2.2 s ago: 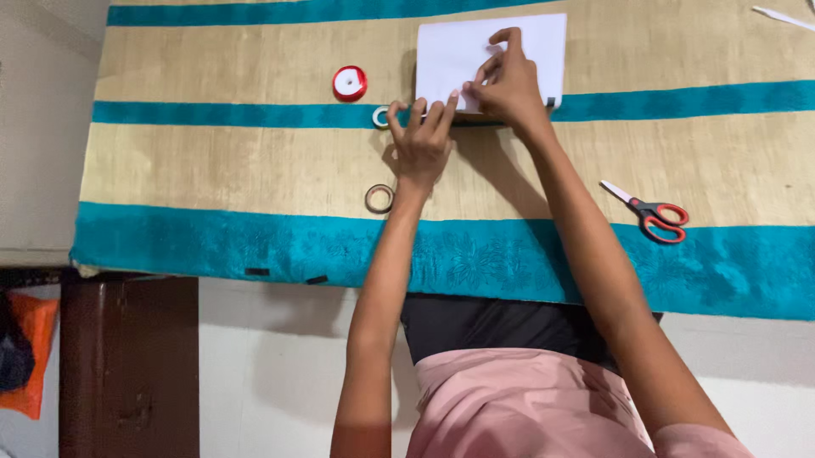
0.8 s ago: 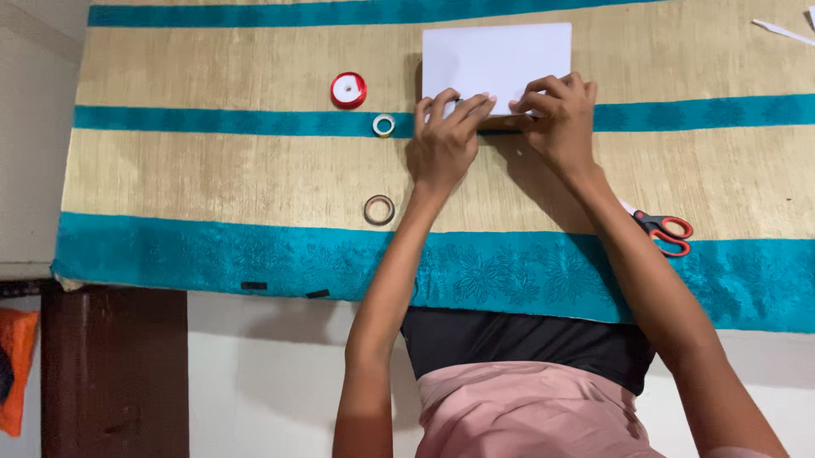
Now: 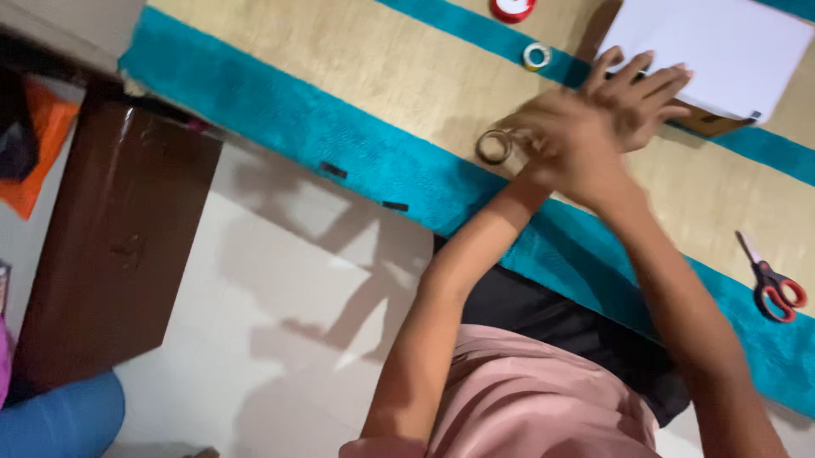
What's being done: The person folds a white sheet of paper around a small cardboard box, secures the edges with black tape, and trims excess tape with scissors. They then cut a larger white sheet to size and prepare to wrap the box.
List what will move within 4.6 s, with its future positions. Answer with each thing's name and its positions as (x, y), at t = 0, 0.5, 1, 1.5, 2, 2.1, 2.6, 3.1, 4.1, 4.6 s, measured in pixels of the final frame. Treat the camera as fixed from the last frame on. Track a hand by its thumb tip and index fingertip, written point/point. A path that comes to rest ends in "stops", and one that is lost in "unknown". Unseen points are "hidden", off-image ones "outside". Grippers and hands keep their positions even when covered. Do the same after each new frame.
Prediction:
cardboard box wrapped in white paper: (707, 53) (654, 49) (638, 46) (739, 60) (745, 52) (745, 52) (741, 49) (735, 60) (728, 71) (730, 68)
strip of black tape: (396, 206) hidden hidden hidden (760, 105) (741, 101) (721, 114) (706, 126) (702, 130) (718, 120)
left hand: (654, 112)/(682, 83) (642, 71)/(699, 46) (630, 94)/(678, 57) (672, 105)/(732, 72) (689, 90)/(718, 77) (688, 90)/(720, 75) (698, 102)/(727, 87) (685, 106)/(727, 101) (676, 108)/(722, 103) (672, 108)/(722, 102)
right hand: (524, 152)/(507, 127) (387, 201)/(375, 192) (401, 209)/(386, 196) (548, 152)/(559, 140) (756, 100)/(771, 93) (751, 100)/(761, 90) (745, 119)/(753, 110) (719, 134)/(734, 123) (721, 126)/(726, 120) (725, 120)/(776, 88)

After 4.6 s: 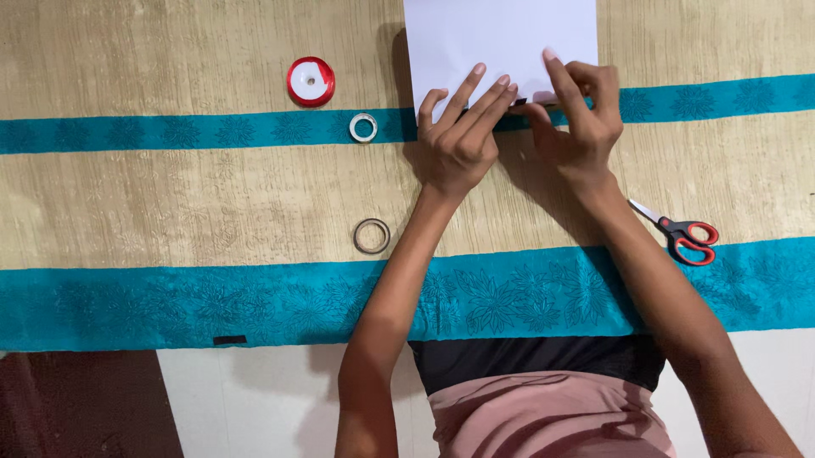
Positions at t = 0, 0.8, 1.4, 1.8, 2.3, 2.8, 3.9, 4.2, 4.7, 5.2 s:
cardboard box wrapped in white paper: (502, 53) (497, 58) (497, 54) (497, 49) (509, 33) (529, 23) (545, 5) (537, 3) outside outside
strip of black tape: (520, 103) (514, 92) (512, 89) (517, 79) (522, 65) (541, 20) (579, 38) (578, 28) outside outside
left hand: (474, 109)/(513, 88) (484, 103)/(499, 74) (479, 96)/(500, 67) (484, 87)/(500, 54) (490, 85)/(443, 30) (463, 76)/(457, 23) (543, 118)/(533, 80) (436, 33)/outside (418, 55)/(391, 13) (427, 62)/(420, 8)
right hand: (525, 103)/(548, 67) (530, 100)/(513, 83) (533, 98)/(515, 87) (527, 95)/(516, 71) (554, 83)/outside (594, 19)/outside (647, 4)/outside outside outside (539, 84)/outside

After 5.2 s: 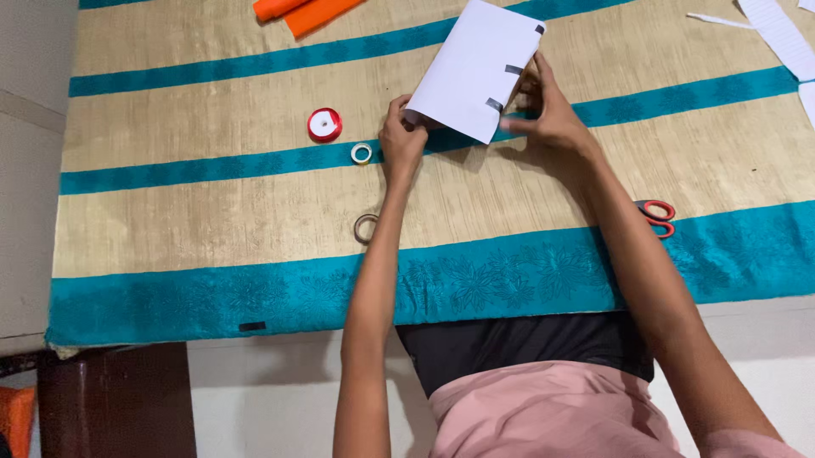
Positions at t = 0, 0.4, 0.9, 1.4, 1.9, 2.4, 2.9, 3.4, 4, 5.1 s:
cardboard box wrapped in white paper: (475, 73) (481, 72) (483, 63) (482, 83) (473, 83) (470, 86) (459, 87) (467, 88) (470, 90) (496, 85)
strip of black tape: (513, 70) (521, 69) (519, 44) hidden hidden hidden hidden hidden hidden hidden
left hand: (420, 127)/(412, 95) (431, 137)/(427, 79) (435, 139)/(436, 77) (445, 103)/(433, 57) (425, 54)/(429, 35) (416, 74)/(427, 70) (415, 81)/(422, 65) (431, 80)/(427, 48) (417, 85)/(407, 93) (465, 117)/(462, 72)
right hand: (500, 130)/(536, 50) (486, 138)/(544, 52) (518, 118)/(507, 67) (528, 85)/(528, 37) (522, 49)/(514, 39) (521, 75)/(508, 66) (451, 110)/(446, 80) (454, 114)/(447, 81) (442, 123)/(432, 79) (475, 116)/(479, 83)

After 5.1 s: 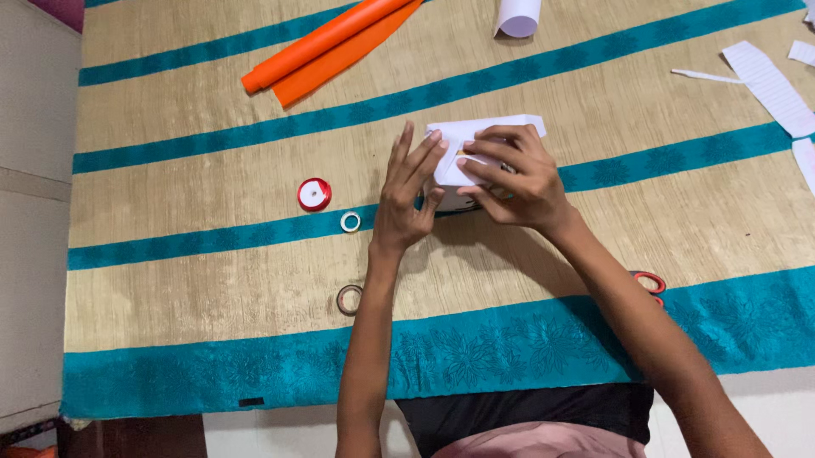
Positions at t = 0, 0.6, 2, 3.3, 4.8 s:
cardboard box wrapped in white paper: (479, 160) (468, 161) (474, 160) (483, 165) (455, 152)
strip of black tape: (251, 402) (251, 402) (251, 402) (251, 402) (258, 366)
left hand: (450, 188)/(445, 146) (460, 194)/(447, 147) (444, 176)/(451, 161) (471, 188)/(479, 173) (453, 176)/(456, 160)
right hand: (459, 192)/(461, 163) (470, 176)/(463, 151) (477, 192)/(473, 160) (490, 192)/(485, 169) (262, 356)/(252, 350)

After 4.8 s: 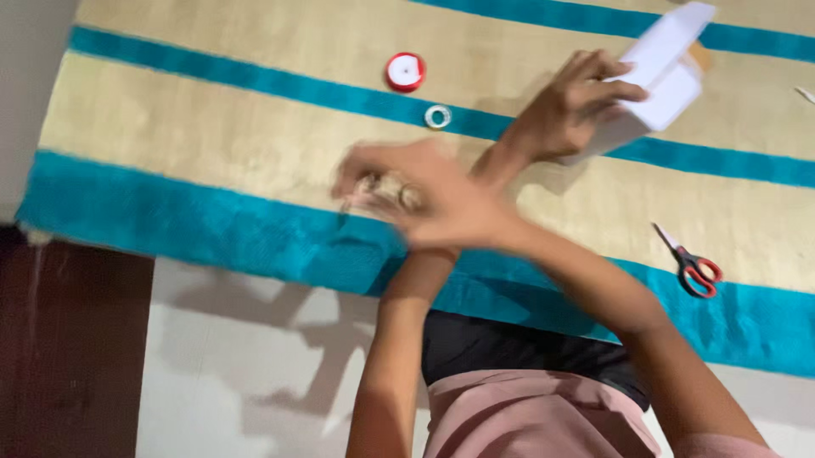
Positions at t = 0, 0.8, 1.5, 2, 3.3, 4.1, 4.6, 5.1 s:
cardboard box wrapped in white paper: (641, 87) (704, 108) (711, 109) (709, 109) (704, 118) (703, 117) (728, 112) (724, 109)
strip of black tape: (344, 214) (712, 115) (715, 117) (717, 115) (706, 114) (692, 117) (731, 103) (722, 107)
left hand: (615, 113)/(637, 96) (678, 143)/(700, 112) (685, 148)/(699, 117) (685, 151)/(695, 123) (677, 155)/(709, 128) (671, 148)/(704, 125) (674, 144)/(730, 113) (662, 143)/(718, 105)
right hand: (372, 203)/(367, 191) (733, 105)/(752, 97) (716, 116)/(743, 98) (712, 120)/(743, 109) (691, 123)/(784, 55) (704, 106)/(771, 62) (810, 85)/(807, 74) (735, 122)/(727, 105)

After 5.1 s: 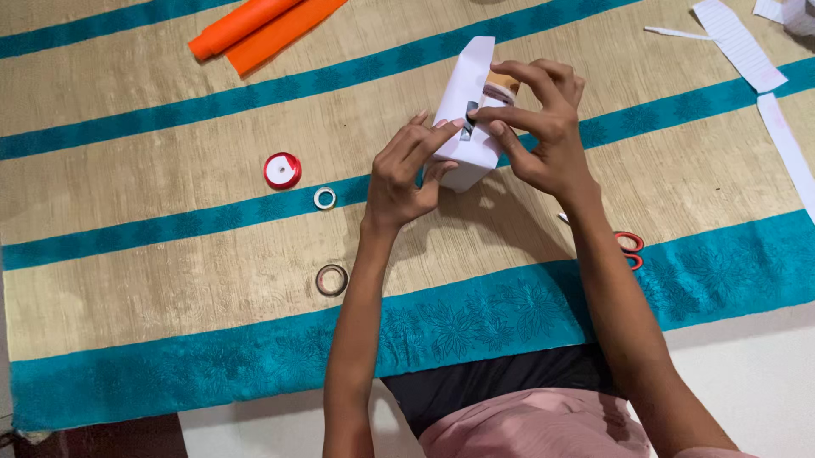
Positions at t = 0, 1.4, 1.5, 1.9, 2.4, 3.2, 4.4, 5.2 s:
strip of black tape: (469, 121) (480, 134) (480, 133) (477, 135) (476, 132) (482, 130) (478, 141) (522, 123)
left hand: (455, 162)/(461, 125) (467, 173)/(463, 126) (468, 173)/(464, 125) (467, 173)/(463, 127) (467, 174)/(463, 128) (461, 168)/(463, 129) (454, 149)/(458, 139) (458, 152)/(457, 134)
right hand: (489, 125)/(474, 115) (493, 114)/(491, 108) (493, 119)/(490, 109) (494, 118)/(482, 106) (484, 114)/(486, 105) (499, 122)/(493, 108) (515, 138)/(500, 126) (525, 104)/(535, 109)

